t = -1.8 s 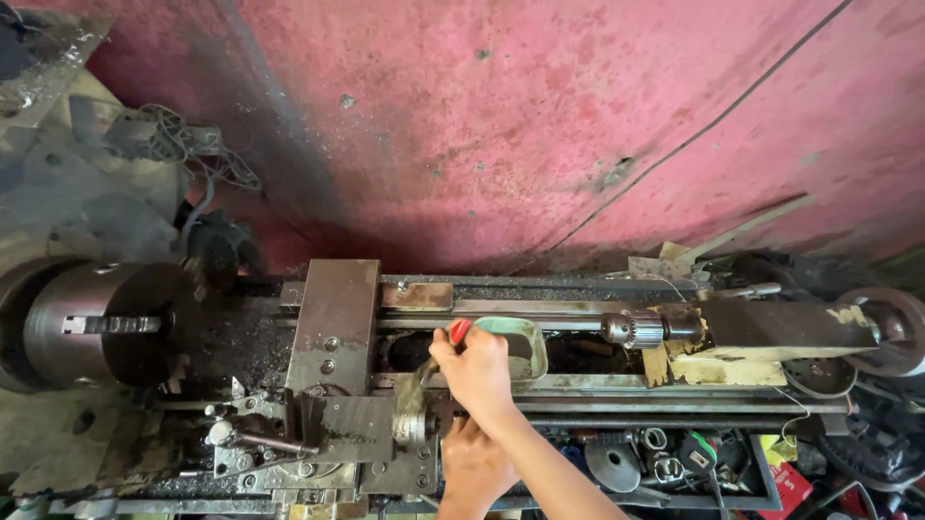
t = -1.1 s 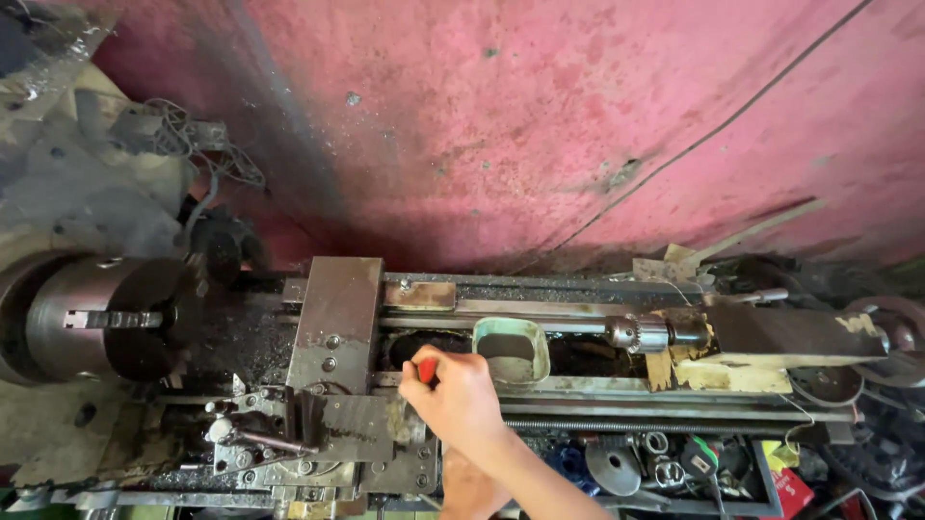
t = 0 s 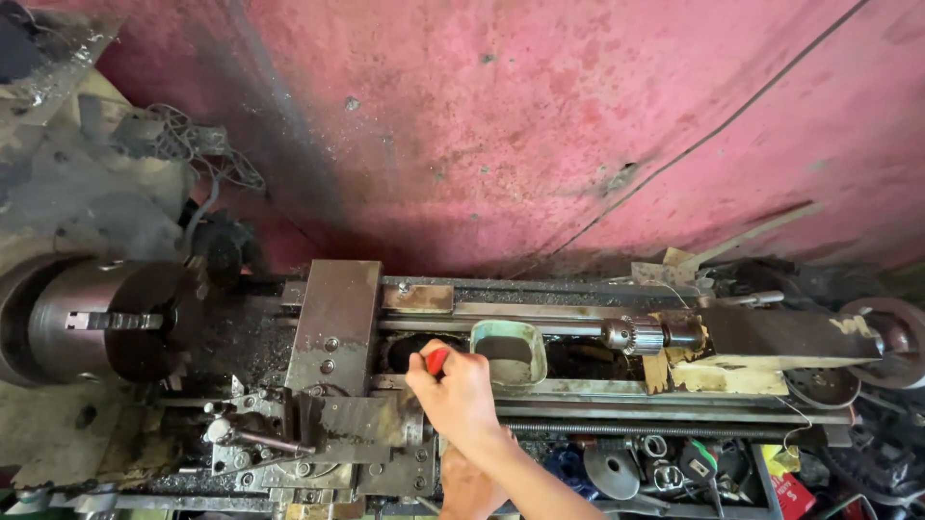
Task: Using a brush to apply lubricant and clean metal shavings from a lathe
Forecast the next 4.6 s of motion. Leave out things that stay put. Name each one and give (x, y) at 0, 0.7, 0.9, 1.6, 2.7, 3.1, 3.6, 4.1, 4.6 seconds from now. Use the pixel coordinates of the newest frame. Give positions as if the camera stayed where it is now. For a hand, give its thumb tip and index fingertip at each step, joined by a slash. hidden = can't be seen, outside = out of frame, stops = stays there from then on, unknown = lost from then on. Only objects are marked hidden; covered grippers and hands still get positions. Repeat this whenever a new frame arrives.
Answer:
paintbrush with red-tipped handle: (418, 387) (420, 380) (436, 370) (425, 365) stops
left hand: (493, 456)/(491, 468) (510, 460)/(502, 455) (512, 450)/(502, 449) (516, 429)/(502, 432) (509, 411)/(497, 422) (515, 411)/(505, 423) (516, 429)/(504, 442) stops
right hand: (417, 357)/(425, 383) (415, 349)/(430, 372) (429, 345)/(449, 367) (420, 343)/(431, 360) (415, 337)/(423, 354) (417, 341)/(427, 358) (418, 344)/(419, 358) (416, 345)/(435, 366) (427, 333)/(435, 351)

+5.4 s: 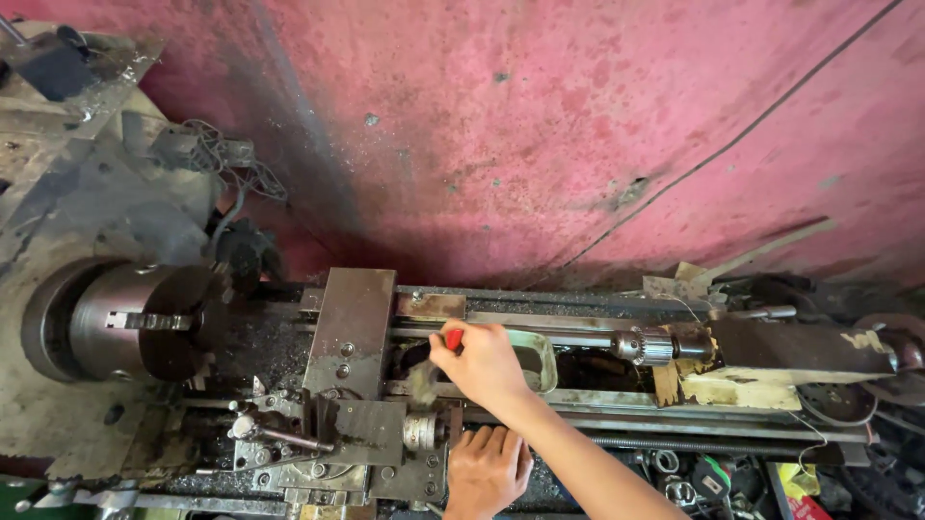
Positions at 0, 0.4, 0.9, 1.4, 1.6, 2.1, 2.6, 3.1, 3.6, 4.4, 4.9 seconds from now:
paintbrush with red-tipped handle: (435, 364) (419, 380) (428, 375) (435, 372) (437, 371) (434, 367) (433, 364) (429, 362) (418, 386) (423, 395) (436, 369)
left hand: (522, 443)/(512, 451) (516, 462)/(508, 450) (523, 468)/(520, 454) (489, 446)/(497, 442) (488, 433)/(498, 434) (491, 419)/(502, 427) (473, 433)/(485, 408) (479, 444)/(489, 406) (484, 445)/(482, 433) (479, 437)/(483, 428) (489, 467)/(491, 444)
right hand: (436, 340)/(457, 358) (418, 357)/(426, 377) (428, 352)/(432, 373) (436, 350)/(440, 366) (438, 349)/(439, 365) (432, 345)/(436, 359) (431, 344)/(435, 358) (428, 345)/(432, 356) (417, 363)/(422, 386) (418, 376)/(426, 384) (432, 355)/(436, 367)

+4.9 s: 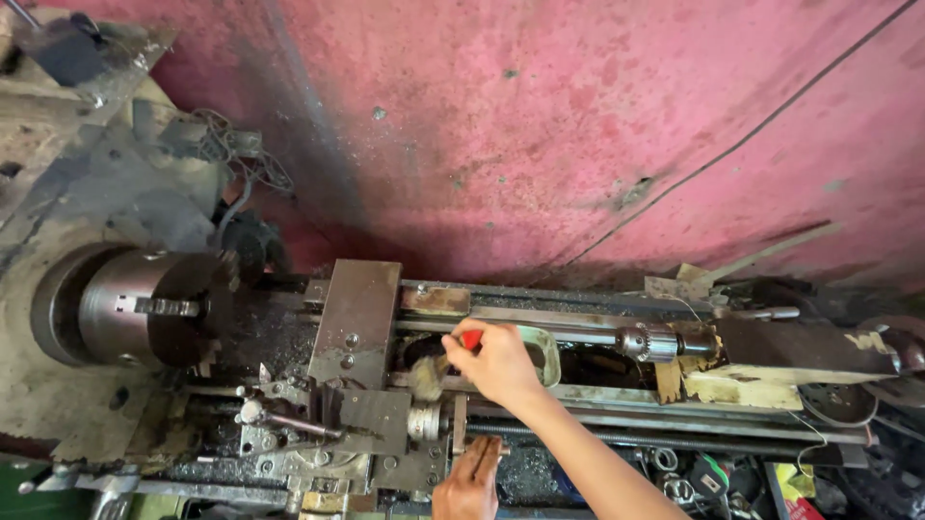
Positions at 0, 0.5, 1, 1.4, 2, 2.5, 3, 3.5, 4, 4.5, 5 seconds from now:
paintbrush with red-tipped handle: (445, 360) (461, 385) (469, 402) (465, 396) (465, 385) (481, 403) (466, 379) (478, 371) (539, 393) (622, 429) (565, 432)
small metal crank handle with dial: (458, 425) (460, 426) (461, 429) (456, 431) (457, 432) (457, 433) (454, 429) (460, 425) (488, 426) stops
left hand: (494, 460)/(496, 438) (489, 453)/(494, 428) (500, 456)/(493, 430) (498, 468)/(491, 449) (500, 469)/(490, 441) (513, 465)/(493, 440) (509, 438)/(495, 434) (487, 452)/(490, 418) (477, 438)/(492, 417) (479, 432)/(495, 416) (484, 425)/(496, 414)
right hand: (442, 346)/(445, 358) (463, 357)/(466, 374) (470, 367)/(482, 385) (468, 373)/(471, 389) (466, 373)/(467, 387) (481, 385)/(480, 394) (466, 355)/(471, 371) (477, 351)/(481, 363) (543, 392)/(542, 388) (619, 423)/(623, 419) (572, 438)/(575, 434)

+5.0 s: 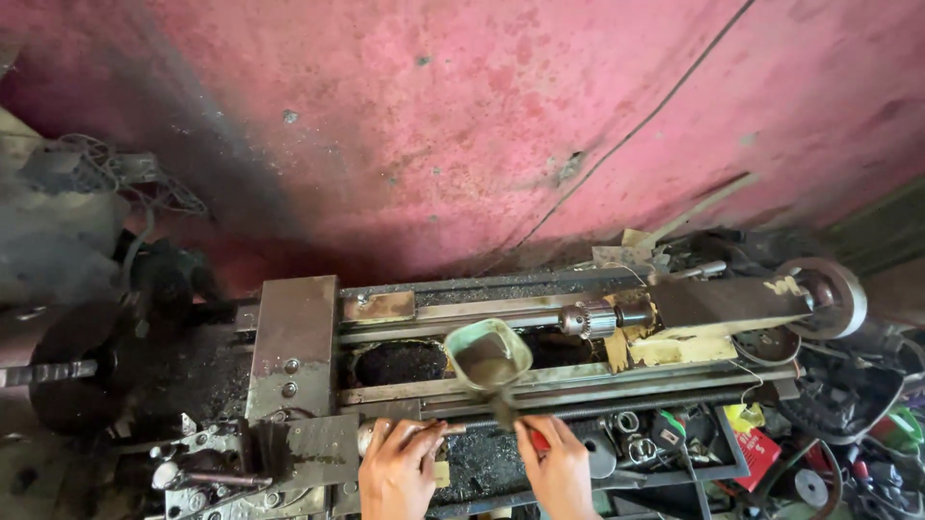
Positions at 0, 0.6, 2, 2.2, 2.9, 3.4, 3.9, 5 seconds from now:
paintbrush with red-tipped handle: (519, 423) (603, 396) (560, 397) (593, 386) (552, 399) (615, 380) (600, 393) (584, 402)
right hand: (526, 428)/(529, 423) (599, 396)/(605, 397) (567, 400)/(570, 396) (596, 388)/(600, 384) (549, 409)/(556, 399) (613, 388)/(616, 383) (596, 407)/(602, 398) (581, 411)/(587, 401)

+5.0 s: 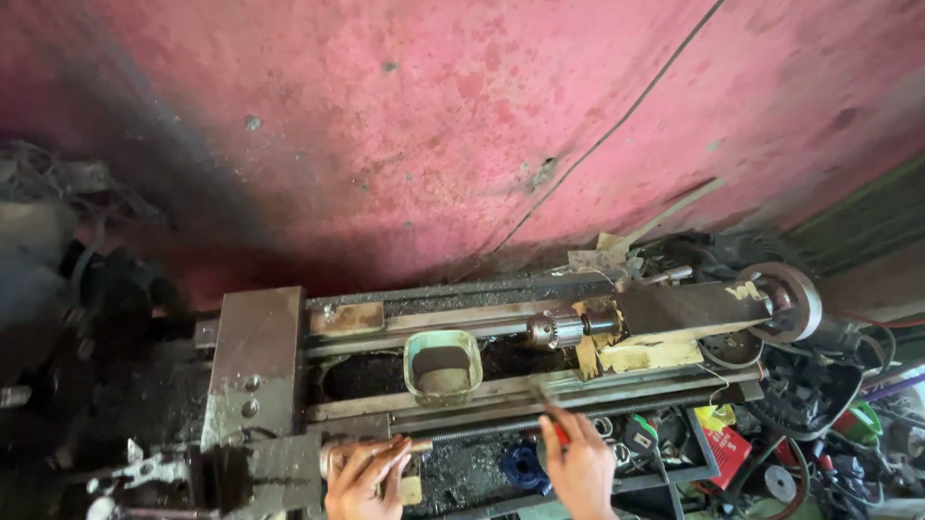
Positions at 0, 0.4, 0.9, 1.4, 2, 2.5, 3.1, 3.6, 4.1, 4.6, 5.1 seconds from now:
paintbrush with red-tipped handle: (549, 410) (564, 402) (563, 400) (535, 403) (570, 394) (534, 410) (580, 389) (518, 399) (547, 393) (466, 405) (529, 385)
pale green square plastic tub: (442, 365) (442, 365) (442, 365) (442, 365) (442, 365) (443, 367) (430, 354) (388, 310) (359, 318) stops
left hand: (407, 450)/(408, 439) (407, 450)/(407, 439) (408, 451)/(407, 438) (407, 448)/(408, 439) (403, 440)/(397, 421) (412, 376)/(395, 378) (391, 376)/(395, 360) (351, 338)/(349, 318) (321, 344)/(316, 328) (326, 340)/(316, 328) (347, 351)/(324, 333)
right hand: (546, 420)/(552, 410) (569, 407)/(571, 400) (556, 411)/(563, 402) (541, 408)/(544, 402) (567, 407)/(572, 399) (537, 418)/(533, 407) (573, 399)/(577, 388) (519, 411)/(517, 397) (548, 403)/(548, 394) (470, 408)/(475, 401) (528, 384)/(532, 384)

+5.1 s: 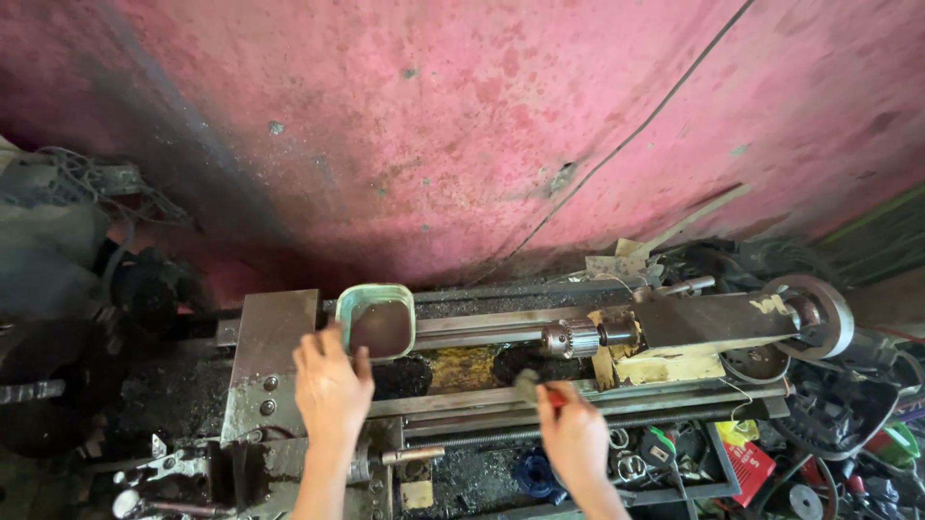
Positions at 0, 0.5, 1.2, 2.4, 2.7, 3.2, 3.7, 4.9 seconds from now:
paintbrush with red-tipped handle: (542, 391) (513, 407) (409, 396) (526, 383) (418, 394) (577, 386) (510, 406) (579, 405)
left hand: (362, 349)/(340, 331) (409, 459)/(413, 441) stops
right hand: (541, 391)/(545, 390) (512, 416)/(521, 409) (422, 390)/(419, 387) (514, 370)/(521, 379) (436, 388)/(437, 387) (577, 388)/(582, 386) (512, 412)/(515, 413) (582, 431)/(573, 416)

